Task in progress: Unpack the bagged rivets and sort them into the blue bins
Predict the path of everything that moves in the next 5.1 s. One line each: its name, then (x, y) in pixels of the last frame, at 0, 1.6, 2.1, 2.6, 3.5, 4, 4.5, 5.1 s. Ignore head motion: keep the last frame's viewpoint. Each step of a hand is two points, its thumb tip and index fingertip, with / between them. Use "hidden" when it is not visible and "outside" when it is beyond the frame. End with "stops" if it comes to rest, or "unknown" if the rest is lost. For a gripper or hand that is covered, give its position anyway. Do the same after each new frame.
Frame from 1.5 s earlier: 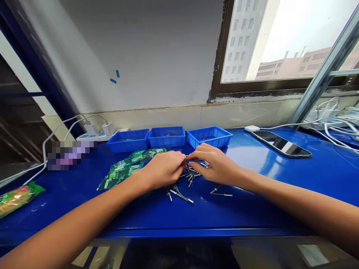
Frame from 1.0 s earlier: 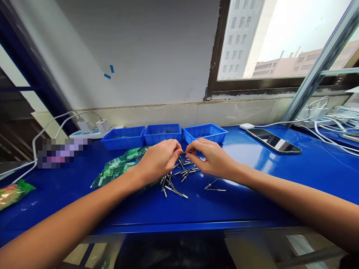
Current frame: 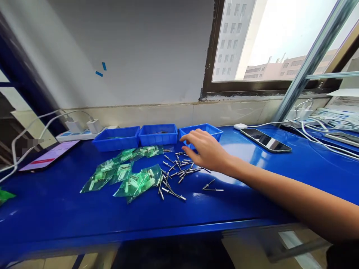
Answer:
small clear plastic bag: (168, 149) (165, 149) (166, 146) (173, 141) (177, 154) (178, 158) (176, 163) (181, 163)
right hand: (185, 148)/(182, 144) (172, 150)/(169, 151) (168, 153)/(169, 153) (177, 137)/(177, 143) (181, 152)/(183, 156) (182, 157)/(180, 160) (185, 165)/(184, 170) (186, 166)/(190, 173)

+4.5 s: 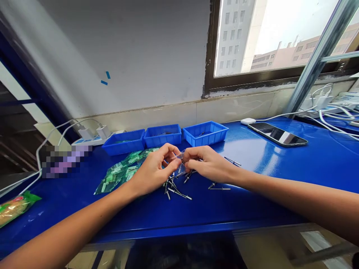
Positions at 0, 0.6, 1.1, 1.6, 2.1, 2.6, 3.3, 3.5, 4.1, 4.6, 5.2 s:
left hand: (182, 161)/(180, 159) (184, 166)/(183, 175) (181, 166)/(181, 173) (181, 166)/(180, 173) (181, 166)/(181, 171) (181, 166)/(180, 171) (181, 167)/(182, 171) (182, 168)/(183, 172) (177, 161)/(179, 161) (174, 154)/(172, 154) (178, 155)/(175, 158)
right hand: (188, 166)/(188, 170) (189, 166)/(194, 173) (188, 167)/(191, 173) (191, 166)/(188, 173) (192, 164)/(187, 171) (194, 165)/(186, 170) (193, 166)/(185, 171) (191, 168)/(192, 175) (194, 161)/(182, 164) (187, 158)/(181, 157) (181, 161)/(182, 158)

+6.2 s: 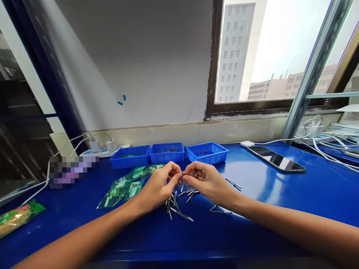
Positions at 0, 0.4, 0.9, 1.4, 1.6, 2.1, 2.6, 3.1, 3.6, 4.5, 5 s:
small clear plastic bag: (182, 178) (182, 178) (181, 173) (184, 166) (184, 167) (188, 168) (192, 167) hidden hidden hidden hidden
silver rivet: hidden hidden hidden hidden hidden hidden hidden (176, 184) (177, 185) (183, 179) (185, 177)
left hand: (183, 175)/(181, 178) (182, 173)/(180, 177) (178, 169)/(177, 172) (182, 181)/(187, 180) (184, 178)/(191, 179) (167, 161)/(168, 156) (172, 180)/(173, 182) (170, 182)/(173, 181) (171, 183)/(173, 184) (176, 179)/(176, 180) (179, 182)/(179, 181)
right hand: (183, 179)/(184, 178) (183, 179)/(184, 180) (186, 171)/(198, 178) (188, 170)/(186, 171) (189, 170)/(187, 171) (192, 169)/(189, 169) (196, 168)/(192, 172) (214, 167)/(210, 170) (196, 180)/(194, 181) (192, 183)/(190, 181) (191, 177)/(191, 180)

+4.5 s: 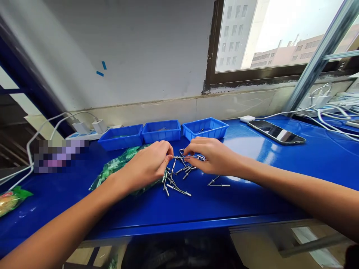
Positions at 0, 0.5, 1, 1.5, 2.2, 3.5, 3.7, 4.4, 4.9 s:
left hand: (169, 157)/(170, 158) (174, 160)/(174, 159) (177, 163)/(173, 167) (176, 161)/(172, 169) (173, 158)/(173, 165) (168, 159)/(173, 158) (168, 160)/(172, 160) (175, 160)/(178, 160) (169, 158)/(173, 160)
right hand: (187, 160)/(185, 159) (186, 154)/(186, 157) (186, 151)/(187, 157) (186, 152)/(188, 157) (185, 158)/(192, 163) (188, 159)/(189, 163) (187, 160)/(191, 165) (184, 160)/(186, 164) (186, 164)/(181, 164)

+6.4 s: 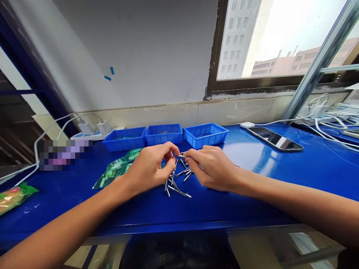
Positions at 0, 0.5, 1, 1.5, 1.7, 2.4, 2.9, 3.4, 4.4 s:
silver rivet: (182, 156) (183, 155) (183, 157) (182, 157) (181, 163) (179, 168) (178, 167) (178, 166) (178, 169)
left hand: (175, 159)/(179, 158) (179, 157)/(178, 155) (179, 156)/(178, 157) (171, 158)/(179, 156) (171, 162)/(178, 163) (171, 165)/(176, 170) (170, 165)/(175, 170) (171, 164)/(174, 171) (171, 165)/(174, 175)
right hand: (189, 160)/(188, 165) (188, 160)/(191, 168) (186, 162)/(191, 172) (187, 163)/(191, 171) (188, 168)/(194, 175) (186, 171)/(190, 179) (188, 169)/(189, 176) (186, 169)/(188, 175) (191, 172)/(190, 177)

